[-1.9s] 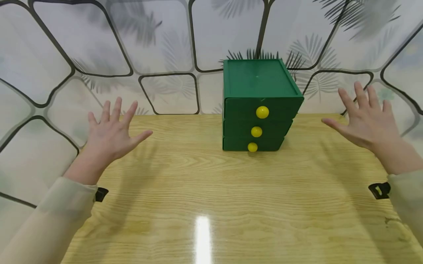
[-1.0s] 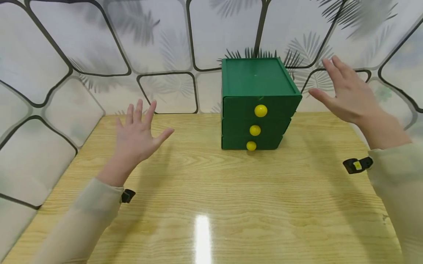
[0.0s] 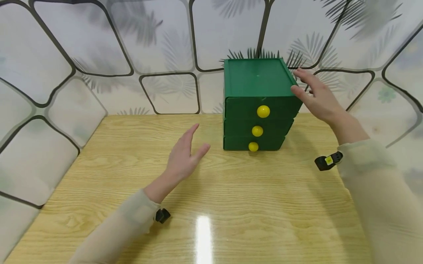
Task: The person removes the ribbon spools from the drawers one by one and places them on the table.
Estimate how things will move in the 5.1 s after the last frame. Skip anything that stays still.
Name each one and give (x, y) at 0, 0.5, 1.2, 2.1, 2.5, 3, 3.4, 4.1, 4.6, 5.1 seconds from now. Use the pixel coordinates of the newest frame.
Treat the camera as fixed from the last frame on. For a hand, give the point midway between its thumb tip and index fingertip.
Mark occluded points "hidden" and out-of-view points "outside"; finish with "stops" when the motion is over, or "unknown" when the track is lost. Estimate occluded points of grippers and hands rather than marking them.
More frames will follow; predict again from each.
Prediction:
green top drawer with yellow knob: (263, 108) (263, 108) (263, 108) (263, 108) (262, 108) (263, 109) (264, 112) (268, 123) (269, 129) (270, 132)
left hand: (203, 133) (228, 136) (257, 129) (269, 116) (269, 115) (269, 117) (270, 122) (275, 139) (277, 148) (278, 154)

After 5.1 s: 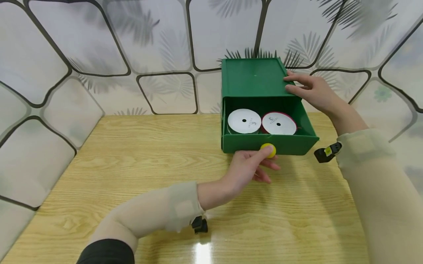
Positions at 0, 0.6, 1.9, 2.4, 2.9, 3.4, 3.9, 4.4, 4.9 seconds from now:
left hand: (276, 154) (264, 163) (202, 106) (222, 98) (245, 104) (253, 115) (254, 118) (252, 123) (248, 124)

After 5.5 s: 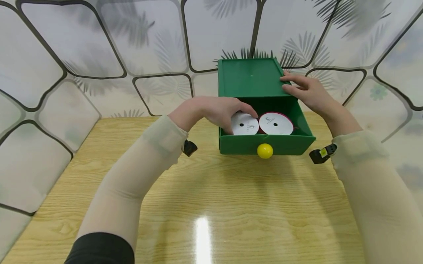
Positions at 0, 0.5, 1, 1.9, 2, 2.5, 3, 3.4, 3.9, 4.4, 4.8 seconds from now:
cream ribbon spool: (243, 124) (243, 122) (242, 119) (232, 97) (228, 94) (200, 94) (181, 101) (167, 111) (155, 128) (146, 134) (141, 135)
left hand: (245, 126) (246, 124) (246, 121) (233, 97) (229, 94) (201, 93) (180, 100) (168, 110) (157, 127) (150, 133) (145, 133)

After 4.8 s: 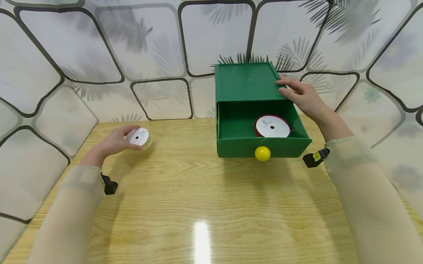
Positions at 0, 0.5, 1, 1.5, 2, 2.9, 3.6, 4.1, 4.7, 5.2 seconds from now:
cream ribbon spool: (139, 139) (139, 144) (139, 146) stops
left hand: (143, 137) (142, 142) (143, 145) (143, 144) (152, 133) (187, 119) (231, 110) (249, 106) (271, 114) (279, 119)

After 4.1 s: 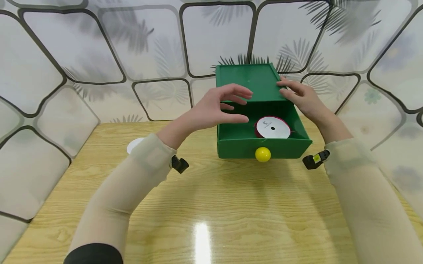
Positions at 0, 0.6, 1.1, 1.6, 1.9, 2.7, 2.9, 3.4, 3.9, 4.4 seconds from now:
red ribbon spool: (273, 128) (273, 128) (273, 128) (273, 128) (272, 128) (272, 129) (273, 127) (275, 122) (266, 111) (248, 99)
left hand: (249, 106) (271, 113) (280, 119) (276, 126) (274, 127) (274, 129) (275, 127) (277, 121) (268, 111) (250, 98)

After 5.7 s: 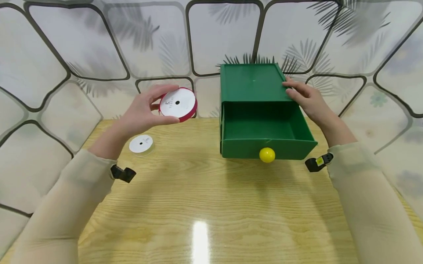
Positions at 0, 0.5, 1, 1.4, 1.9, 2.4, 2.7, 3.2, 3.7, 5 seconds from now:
red ribbon spool: (178, 105) (170, 118) (165, 125) (161, 133) (164, 140) (167, 143) stops
left hand: (179, 104) (172, 117) (166, 125) (163, 131) (167, 139) (169, 142) (169, 142) (170, 133) (177, 135) (228, 166)

